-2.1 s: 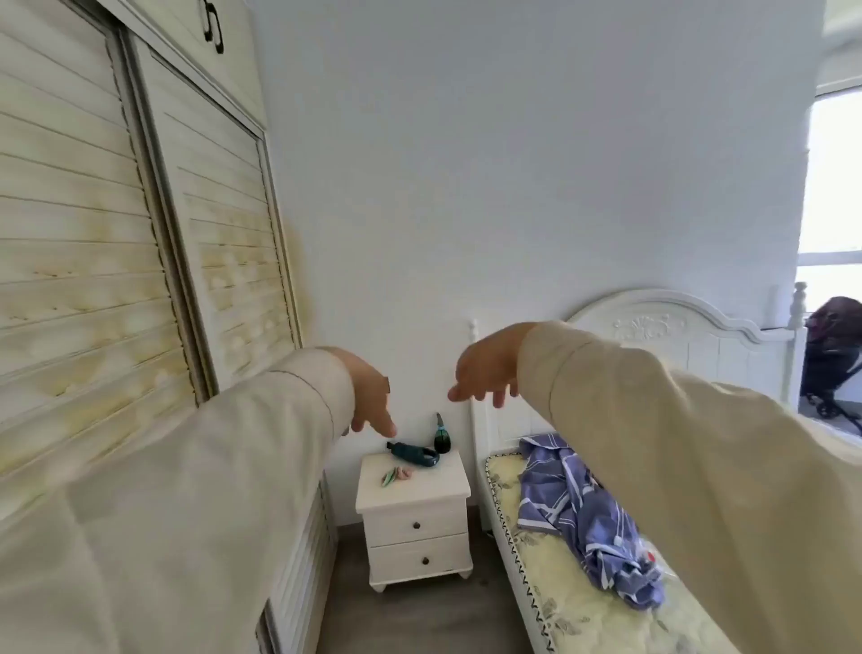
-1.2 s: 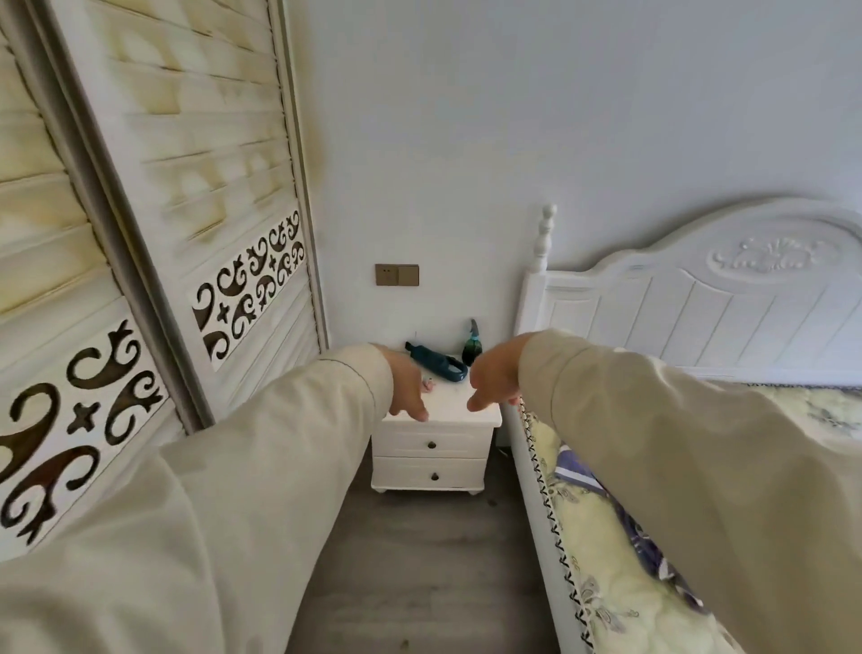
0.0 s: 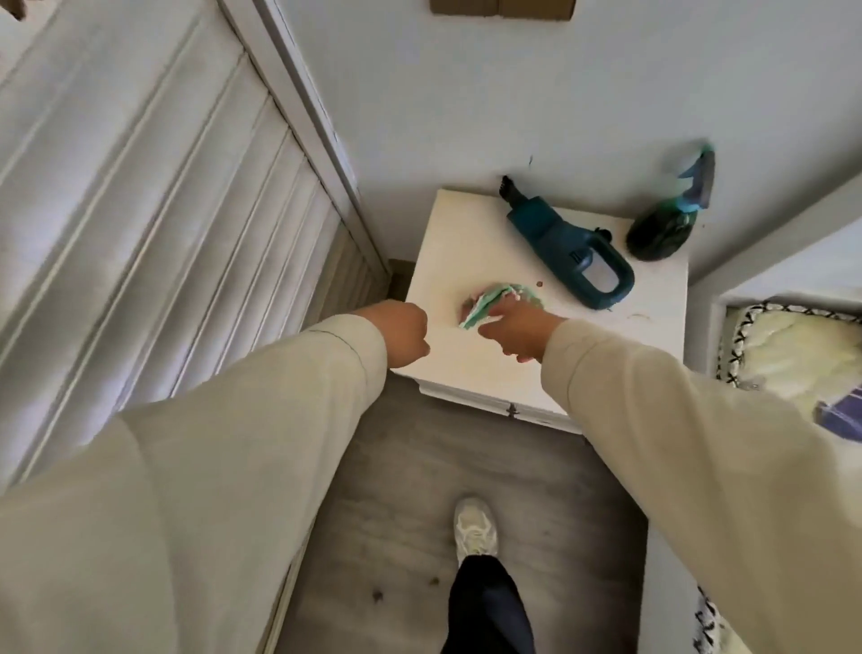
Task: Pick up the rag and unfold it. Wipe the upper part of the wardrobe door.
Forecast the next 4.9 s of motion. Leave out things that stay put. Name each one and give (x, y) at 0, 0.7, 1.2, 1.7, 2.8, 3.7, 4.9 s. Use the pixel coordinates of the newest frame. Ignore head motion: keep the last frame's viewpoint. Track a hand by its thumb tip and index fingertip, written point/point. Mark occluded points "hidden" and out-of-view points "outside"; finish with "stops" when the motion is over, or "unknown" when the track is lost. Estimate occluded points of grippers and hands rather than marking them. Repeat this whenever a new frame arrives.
pink and green rag: (493, 302) (453, 300) (360, 378) hidden hidden hidden hidden
left hand: (427, 340)/(415, 339) (356, 356)/(355, 356) (236, 464)/(175, 323) unknown
right hand: (487, 326)/(491, 312) (450, 296)/(456, 299) (303, 342)/(282, 322) unknown

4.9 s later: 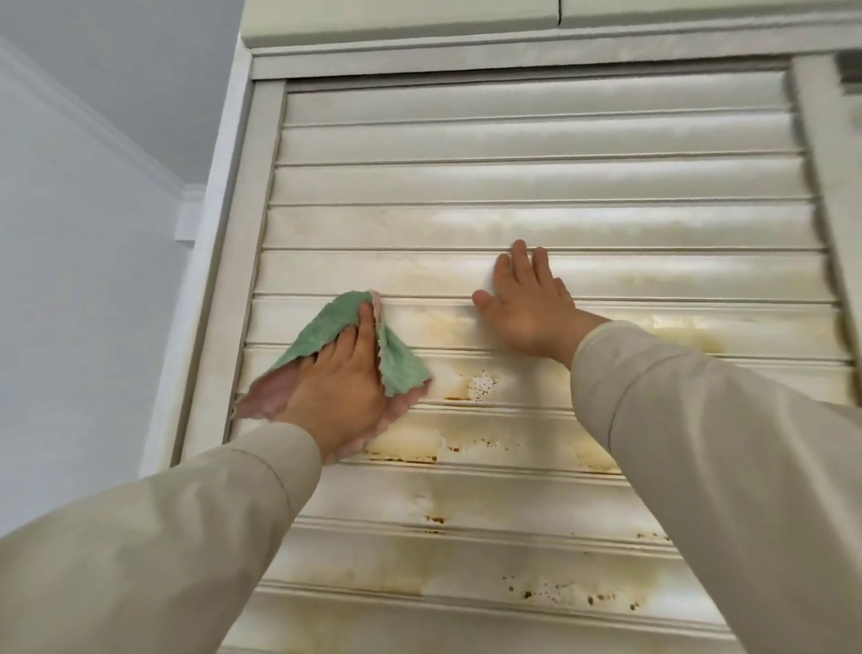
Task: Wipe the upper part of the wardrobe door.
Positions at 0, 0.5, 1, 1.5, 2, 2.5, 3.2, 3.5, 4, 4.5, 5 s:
pink and green rag: (343, 361) (306, 315) (437, 313) (406, 322) (316, 323) (325, 295) (356, 302) (445, 330) (546, 314) (527, 327) (727, 317)
left hand: (428, 380)/(364, 293) (367, 294)/(336, 261) (477, 321)/(465, 261) (462, 324)/(438, 263) (360, 298)/(331, 277) (372, 275)/(319, 264) (424, 293)/(389, 296) (515, 353)/(474, 286) (659, 343)/(584, 307) (612, 328)/(552, 316) (847, 377)/(775, 311)
right hand: (478, 293)/(502, 257) (490, 290)/(502, 255) (497, 289)/(497, 259) (496, 298)/(499, 258) (503, 320)/(499, 256) (501, 320)/(500, 256) (501, 321)/(500, 256) (493, 309)/(502, 258) (739, 265)/(766, 243) (841, 311)/(861, 342) (850, 322)/(841, 353)

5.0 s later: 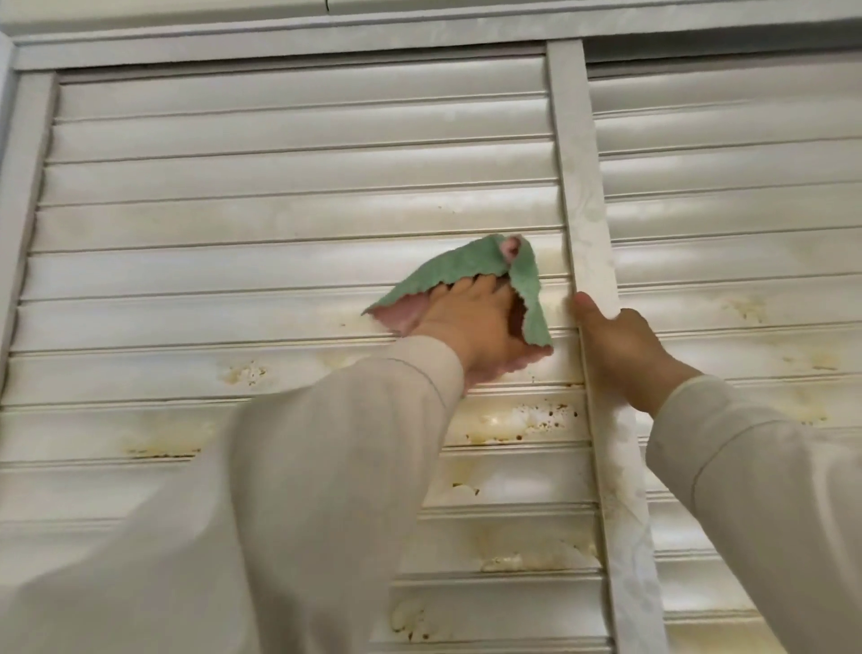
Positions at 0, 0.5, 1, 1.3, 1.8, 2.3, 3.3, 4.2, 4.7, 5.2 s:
pink and green rag: (471, 297) (498, 288) (310, 311) (456, 281) (235, 277) (458, 257) (443, 282) (127, 314) (295, 251) (172, 247)
left hand: (551, 346)/(521, 288) (571, 322)/(546, 274) (364, 293)/(315, 272) (527, 305)/(498, 282) (324, 309)/(283, 299) (537, 284)/(499, 239) (530, 329)/(490, 269) (187, 297)/(136, 279) (303, 262)/(306, 221) (249, 255)/(236, 256)
right hand: (579, 294)/(596, 321) (581, 295)/(603, 323) (588, 296)/(614, 319) (588, 296)/(610, 321) (587, 297)/(611, 323) (585, 295)/(608, 324) (589, 299)/(613, 324) (314, 259)/(345, 216) (312, 270)/(345, 215) (310, 273)/(341, 218)

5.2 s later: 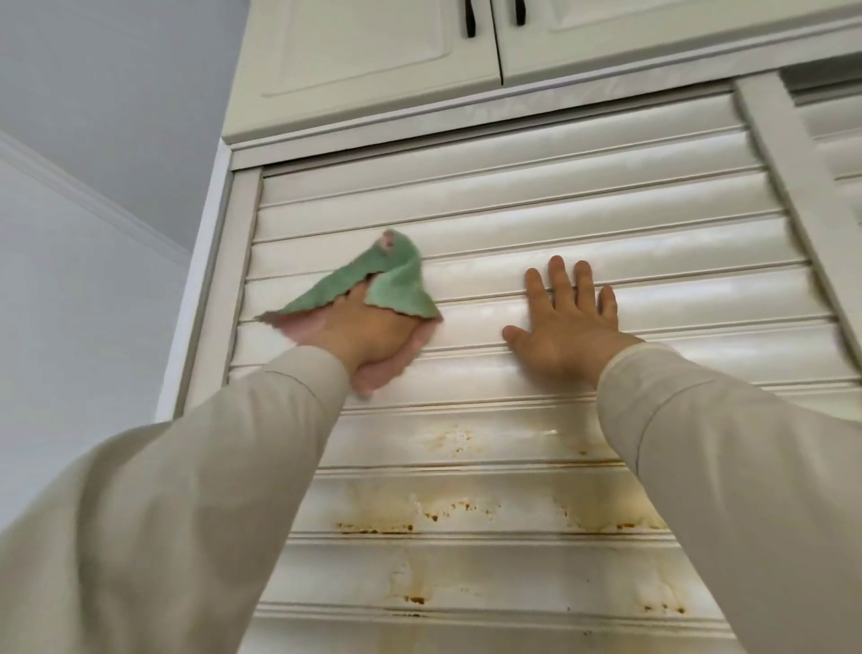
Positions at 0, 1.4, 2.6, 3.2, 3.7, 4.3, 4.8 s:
pink and green rag: (366, 307) (415, 377) (829, 382) outside outside (647, 453) (799, 470)
left hand: (443, 311)/(415, 314) (491, 352)/(423, 330) outside unknown
right hand: (505, 326)/(530, 269) (692, 314)/(709, 269) outside/(808, 361) outside outside outside outside

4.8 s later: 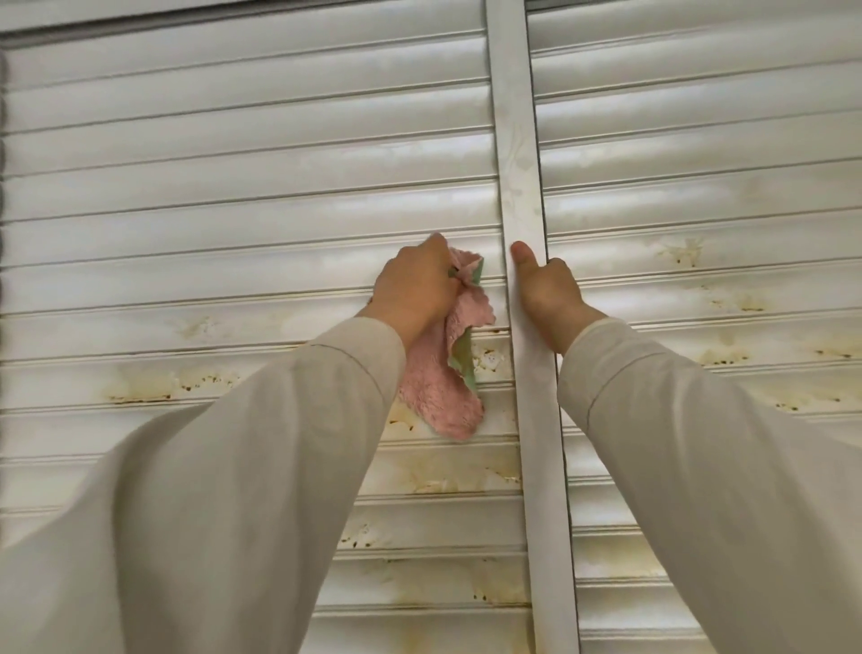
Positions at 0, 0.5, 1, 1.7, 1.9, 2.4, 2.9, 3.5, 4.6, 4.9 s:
pink and green rag: (447, 344) (486, 345) (388, 307) (437, 350) (385, 351) (215, 348) (273, 358) (259, 379) (167, 371) (242, 302)
left hand: (457, 276)/(449, 271) (485, 255)/(465, 262) (398, 269)/(378, 287) (434, 273)/(414, 282) (377, 281)/(352, 289) (228, 279)/(193, 290) (260, 262)/(268, 254) (265, 297)/(273, 292) (168, 303)/(159, 311) (239, 325)/(233, 296)
right hand: (521, 240)/(549, 261) (523, 241)/(545, 267) (522, 241)/(544, 263) (514, 264)/(549, 277) (463, 288)/(515, 249) (327, 281)/(358, 224) (312, 293)/(356, 222) (312, 293)/(356, 222) (291, 279)/(360, 222) (256, 294)/(326, 252)

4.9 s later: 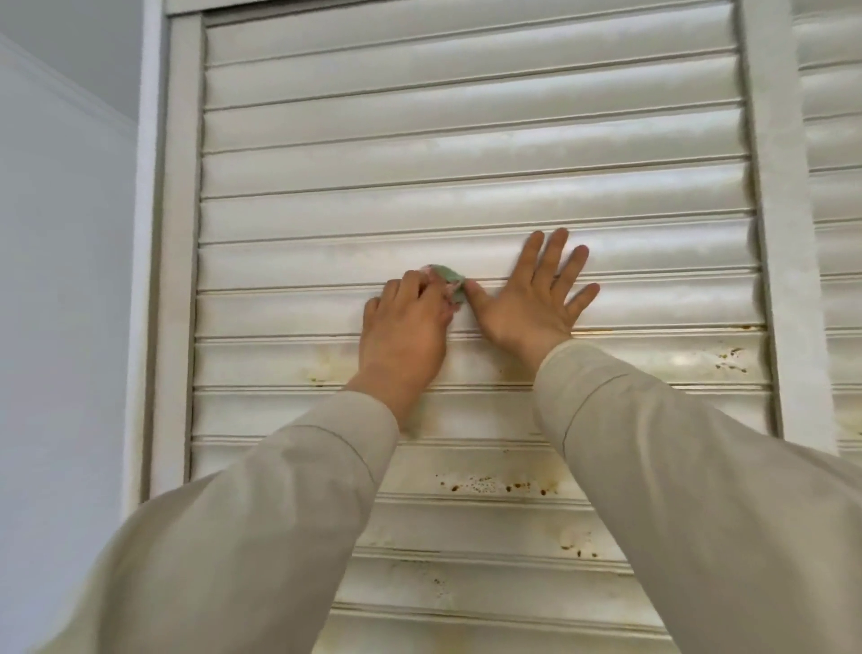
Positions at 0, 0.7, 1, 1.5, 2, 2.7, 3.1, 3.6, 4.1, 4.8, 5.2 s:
pink and green rag: (447, 286) (367, 307) (232, 354) (267, 352) (330, 406) (334, 420) (326, 427) (330, 434) (326, 428) (356, 418) (212, 408)
left hand: (446, 309)/(434, 279) (406, 352)/(378, 295) (279, 327)/(229, 299) (307, 329)/(269, 286) (326, 324)/(319, 324) (325, 344)/(326, 344) (342, 329)/(336, 334) (346, 338)/(347, 341) (359, 331)/(324, 314) (351, 330)/(308, 323) (253, 331)/(214, 346)
right hand: (468, 277)/(539, 234) (445, 264)/(503, 219) (409, 284)/(455, 224) stops

